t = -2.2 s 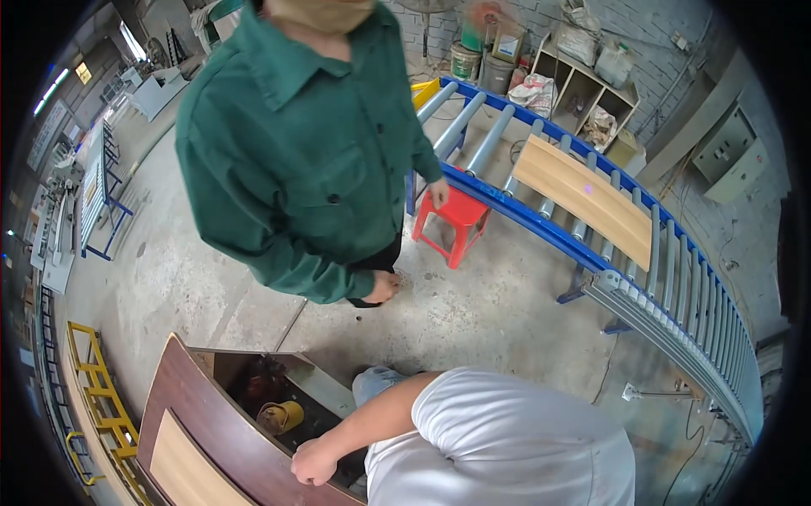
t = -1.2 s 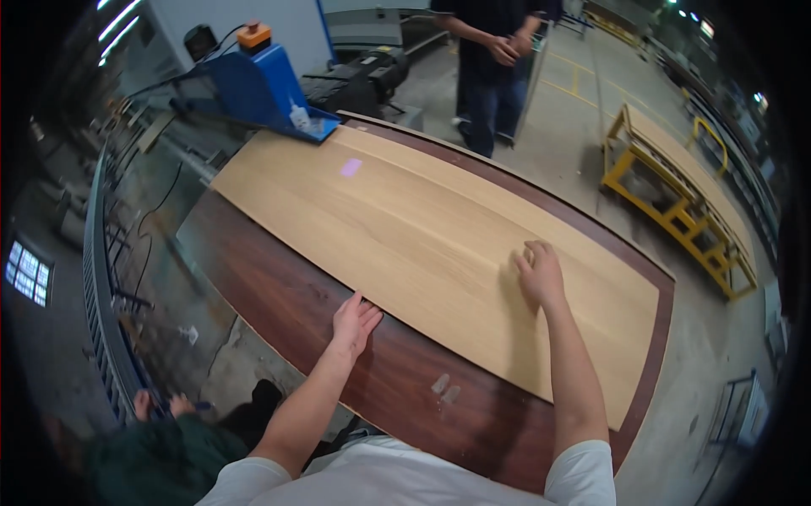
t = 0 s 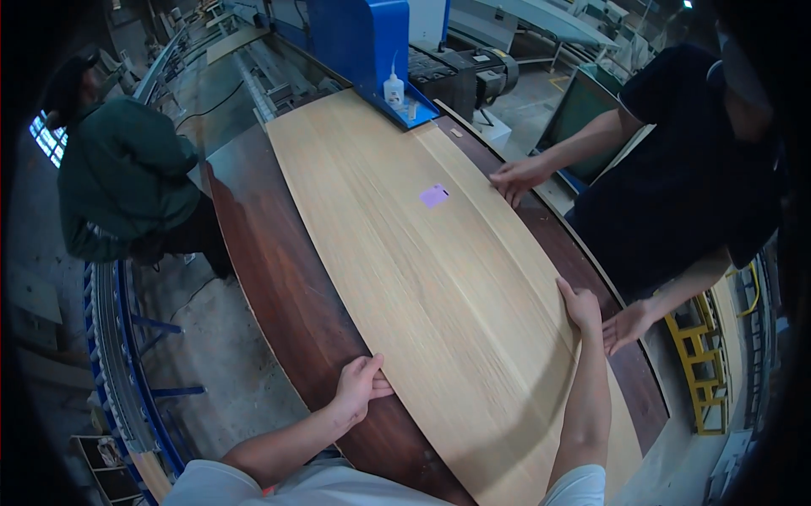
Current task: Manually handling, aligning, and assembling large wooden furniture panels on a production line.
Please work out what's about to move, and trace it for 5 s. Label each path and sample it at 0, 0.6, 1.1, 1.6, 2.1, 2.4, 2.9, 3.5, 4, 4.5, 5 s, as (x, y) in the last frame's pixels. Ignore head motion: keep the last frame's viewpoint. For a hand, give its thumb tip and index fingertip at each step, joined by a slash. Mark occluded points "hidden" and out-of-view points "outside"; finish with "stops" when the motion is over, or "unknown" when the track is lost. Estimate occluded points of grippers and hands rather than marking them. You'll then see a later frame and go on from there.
long light wood panel with purple label: (450, 285) (433, 285) (433, 312) (447, 355) (484, 432) (507, 453) (536, 468) (526, 463) (513, 416) (511, 395) (507, 399)
left hand: (379, 355)/(385, 365) (398, 391)/(401, 403) (383, 422)/(392, 428) (374, 463)/(386, 461) (377, 495)/(401, 490) (396, 499)/(424, 494) (430, 491)/(456, 488) (450, 466)/(472, 462) (454, 457)/(476, 456) (458, 459)/(477, 461) (456, 460)/(477, 462)
right hand: (561, 280)/(570, 297) (560, 284)/(569, 306) (556, 303)/(564, 319) (600, 371)/(600, 385) outside unknown

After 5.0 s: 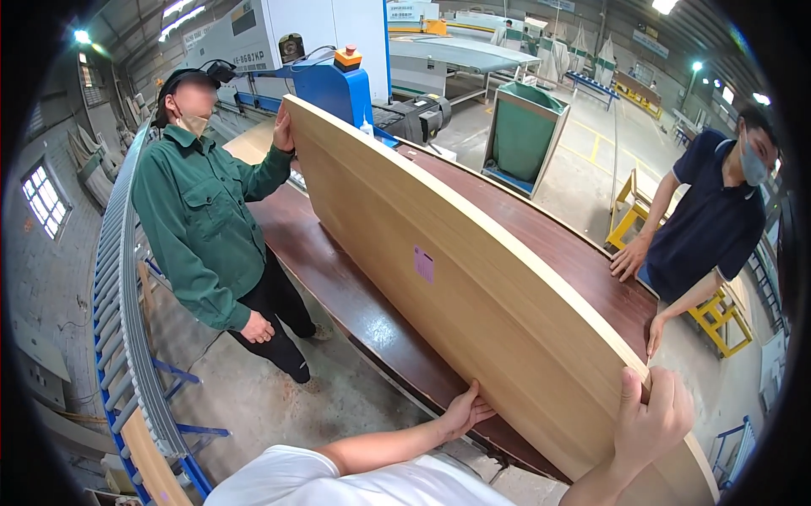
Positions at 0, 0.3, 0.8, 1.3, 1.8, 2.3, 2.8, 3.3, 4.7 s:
long light wood panel with purple label: (494, 316) (489, 314) (500, 313) (512, 318) (519, 326) (520, 324) (520, 316) (550, 412) (586, 435)
left hand: (474, 380)/(494, 388) (472, 379)/(495, 386) (488, 393)/(511, 400) (508, 405)/(522, 405) (519, 411)/(530, 411) (521, 409)/(531, 410) (520, 408)/(531, 411) (460, 375)/(498, 393) (465, 371)/(504, 366)
right hand: (626, 369)/(652, 383) (622, 373)/(652, 388) (666, 386)/(683, 395) (690, 370)/(702, 383) (709, 378)/(713, 394) (712, 389)/(716, 403) (716, 411)/(718, 420) (687, 442)/(716, 446) (677, 437)/(690, 459)

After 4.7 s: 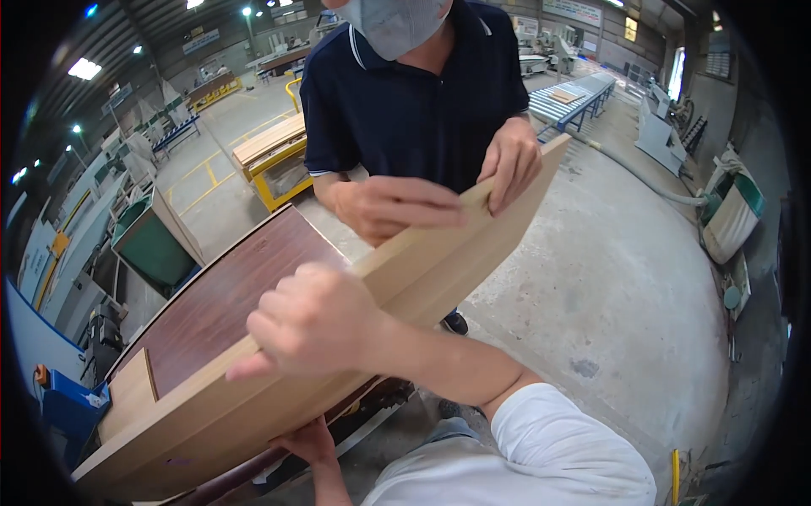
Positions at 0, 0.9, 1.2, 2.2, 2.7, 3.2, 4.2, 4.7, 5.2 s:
long light wood panel with purple label: (323, 373) (382, 356) (362, 414) (348, 439) (330, 456) (331, 448) (314, 412) (306, 392) (306, 393)
left hand: (268, 438)/(280, 402) (282, 435)/(282, 416) (323, 410)/(312, 400) (295, 429)/(293, 416) (297, 431)/(294, 420) (302, 425)/(301, 412) (289, 447)/(288, 417) (284, 450)/(297, 409) (283, 448)/(296, 408)
right hand: (247, 364)/(296, 335) (302, 370)/(291, 339) (383, 330)/(389, 282) (418, 396)/(440, 334) (417, 406)/(441, 349) (420, 398)/(438, 340) (385, 370)/(411, 316) (397, 331)/(410, 306) (385, 342)/(409, 310)

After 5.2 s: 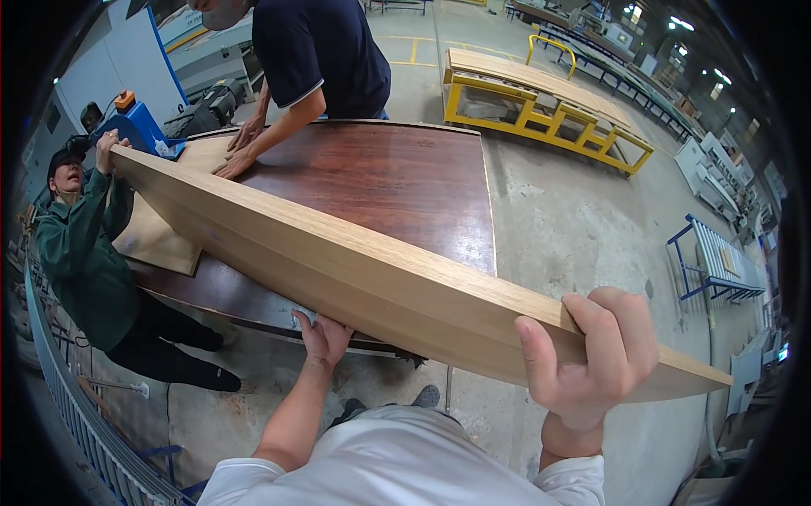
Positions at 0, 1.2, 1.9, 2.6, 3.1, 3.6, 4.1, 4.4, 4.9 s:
long light wood panel with purple label: (367, 288) (308, 250) (308, 227) (322, 223) (322, 216) (328, 188) (319, 185) (318, 181) (327, 191)
left hand: (290, 311)/(334, 289) (301, 305)/(339, 281) (315, 298)/(345, 280) (329, 293)/(354, 277) (330, 291)/(356, 276) (327, 276)/(356, 258) (316, 285)/(349, 261) (311, 290)/(342, 266) (306, 293)/(339, 267)
right hand: (521, 318)/(572, 310) (529, 288)/(603, 300) (542, 224)/(602, 241) (563, 216)/(610, 236) (578, 225)/(621, 249) (599, 229)/(636, 253) (597, 189)/(626, 212) (592, 178)/(623, 203) (585, 178)/(616, 196)

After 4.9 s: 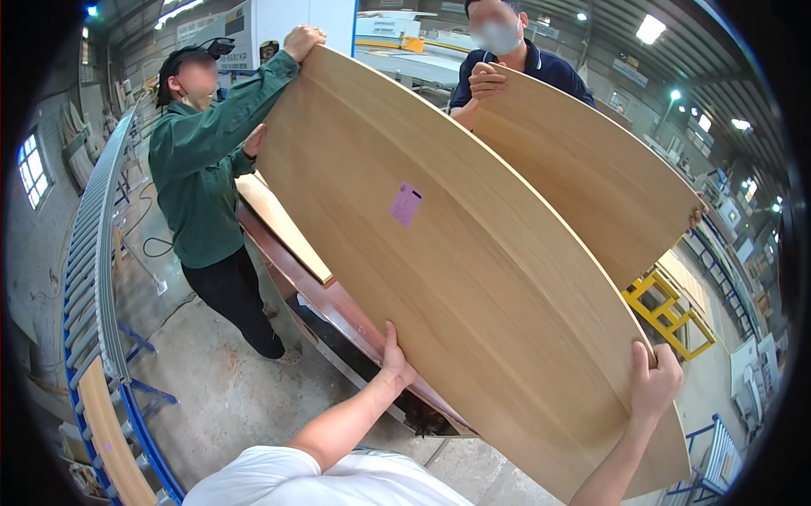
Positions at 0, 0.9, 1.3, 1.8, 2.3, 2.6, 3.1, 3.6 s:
long light wood panel with purple label: (456, 259) (461, 267) (458, 268) (460, 267) (453, 274) (452, 272) (446, 276) (444, 278)
right hand: (638, 342)/(653, 365) (649, 368)/(662, 392) (648, 368)/(661, 391) (647, 367)/(660, 390) (643, 378)/(659, 402) (638, 384)/(654, 409) (640, 393)/(651, 423) (638, 397)/(649, 425)

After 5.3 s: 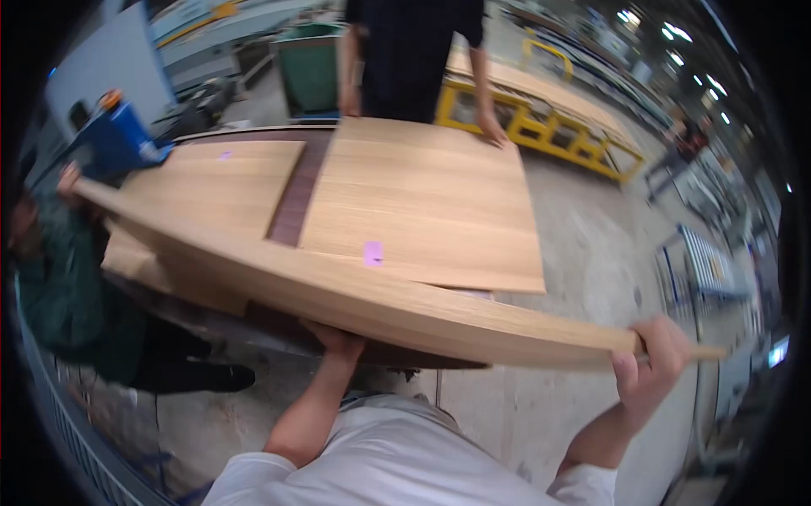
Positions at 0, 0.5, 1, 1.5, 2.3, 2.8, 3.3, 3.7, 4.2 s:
long light wood panel with purple label: (361, 297) (423, 338) (432, 326) (505, 352) (463, 316) (445, 326) (421, 347) (324, 333) (279, 338)
right hand: (607, 356)/(637, 340) (571, 374)/(614, 356) (585, 374)/(606, 342) (596, 369)/(614, 338) (640, 348)/(652, 327) (616, 356)/(641, 332) (597, 362)/(635, 340) (637, 354)/(651, 333) (483, 299)/(535, 235)

